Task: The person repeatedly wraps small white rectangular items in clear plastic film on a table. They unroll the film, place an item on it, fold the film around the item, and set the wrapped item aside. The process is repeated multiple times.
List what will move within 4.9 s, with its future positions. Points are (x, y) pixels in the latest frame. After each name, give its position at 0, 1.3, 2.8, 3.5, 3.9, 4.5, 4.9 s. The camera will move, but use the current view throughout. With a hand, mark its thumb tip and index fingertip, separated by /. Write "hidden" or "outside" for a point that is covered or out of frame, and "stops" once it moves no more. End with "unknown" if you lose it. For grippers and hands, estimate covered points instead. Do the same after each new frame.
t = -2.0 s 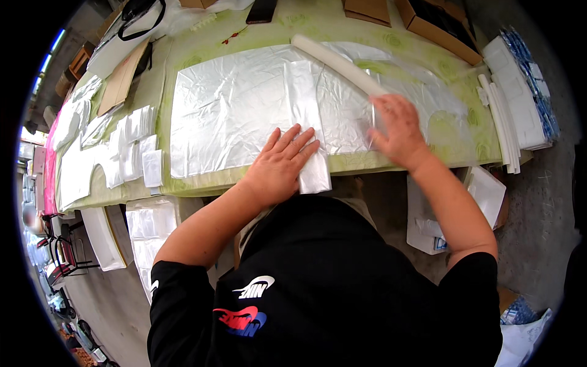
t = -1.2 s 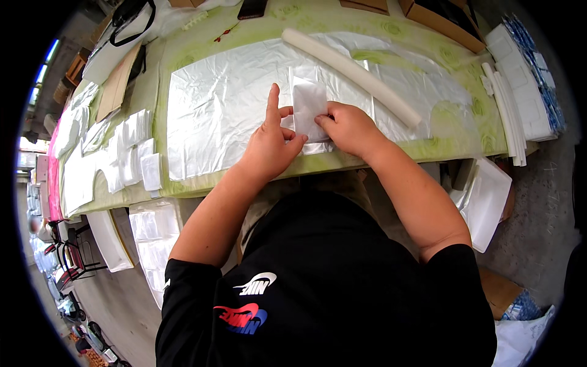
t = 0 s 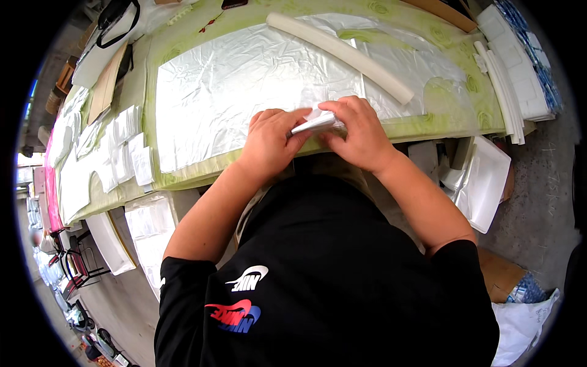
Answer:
white foam tube: (344, 51) (344, 51) (338, 53) (348, 95) (343, 99) stops
translucent white plastic bag: (315, 120) (309, 113) (143, 162) (147, 168) stops
translucent white plastic bag: (271, 81) (271, 81) (271, 81) (271, 81) (318, 91) (320, 87) (338, 82)
left hand: (299, 136)/(307, 111) (294, 176)/(294, 160) (161, 162)/(143, 138) (354, 110)/(365, 75) (391, 109)/(386, 100) (389, 90)/(384, 90) (405, 65)/(394, 63)
right hand: (327, 137)/(324, 112) (318, 123)/(318, 99) (384, 95)/(383, 69) (360, 161)/(376, 128) (379, 168)/(386, 145) (401, 120)/(403, 106) (403, 77)/(410, 49)

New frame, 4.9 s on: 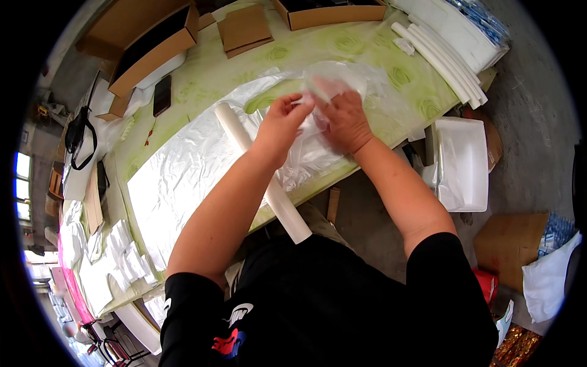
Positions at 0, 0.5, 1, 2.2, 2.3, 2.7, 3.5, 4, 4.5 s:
white foam tube: (261, 171) (261, 171) (243, 184) (248, 184) (246, 184) (232, 193) (225, 191) (223, 196) (199, 214)
translucent white plastic bag: (252, 161) (224, 169) (197, 188) (190, 193) (185, 196) (191, 192) (204, 181) (189, 191) (177, 197)
left hand: (310, 108)/(305, 107) (166, 159)/(165, 155) (232, 183)/(218, 156) (242, 174)/(236, 143) (247, 175)/(249, 148) (237, 197)/(231, 174) (242, 202)/(227, 178) (238, 206)/(228, 191) (210, 198)/(218, 185)
right hand: (321, 114)/(310, 86) (339, 97)/(339, 81) (317, 148)/(309, 135) (284, 255)/(272, 242) (281, 249)/(270, 237) (247, 172)/(233, 157) (275, 125)/(270, 95) (221, 210)/(200, 193) (213, 236)/(205, 234)

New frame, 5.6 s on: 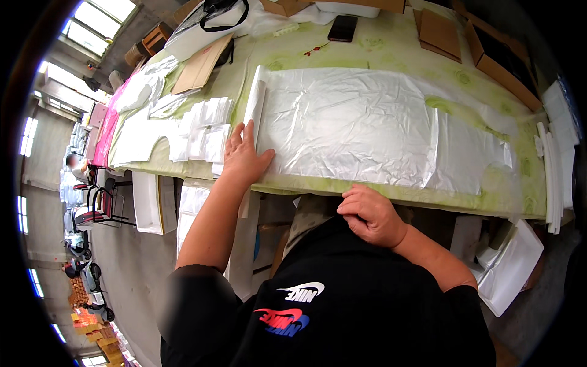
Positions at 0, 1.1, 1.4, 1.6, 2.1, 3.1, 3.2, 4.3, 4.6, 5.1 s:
white foam tube: (249, 138) (328, 166) (333, 156) (335, 144) (351, 153) (391, 175) (393, 179) (402, 161) (431, 126) (451, 126)
translucent white plastic bag: (253, 119) (330, 146) (334, 136) (332, 124) (344, 134) (383, 154) (384, 156) (377, 165) stops
left hand: (265, 151)/(243, 120) (338, 198)/(313, 161) (335, 190)/(315, 156) (339, 180)/(320, 145) (349, 117)/(325, 92) (357, 95)/(352, 96) (356, 95)/(351, 97) (360, 201)/(387, 192) (358, 197)/(389, 191) (360, 193)/(388, 176)
right hand: (347, 216)/(343, 212) (342, 178)/(338, 186) (343, 174)/(337, 181) (349, 170)/(338, 167) (367, 183)/(363, 174) (405, 220)/(412, 198) (405, 223)/(413, 200) (440, 193)/(441, 164) (456, 162)/(461, 138) (424, 186)/(423, 155)

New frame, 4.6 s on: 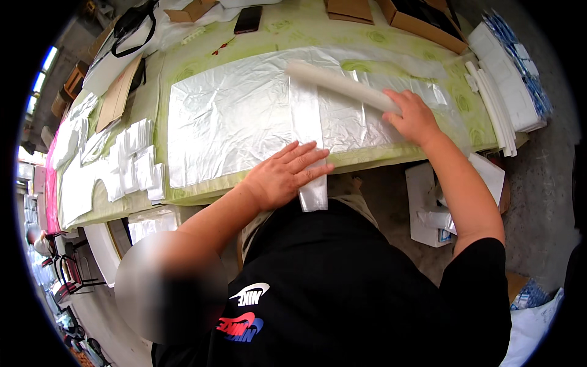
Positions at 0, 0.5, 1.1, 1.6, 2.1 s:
white foam tube: (353, 88) (373, 82) stops
translucent white plastic bag: (308, 136) (309, 138) (307, 113) (318, 109) (348, 129)
left hand: (296, 178)/(326, 162) (297, 173)/(321, 148) (304, 148)/(272, 102) (324, 152)/(315, 111) (330, 178)/(347, 137)
right hand: (388, 116)/(387, 92) (361, 147)/(351, 117) (318, 124)/(322, 129) (324, 126)/(329, 115) (346, 160)/(350, 149)

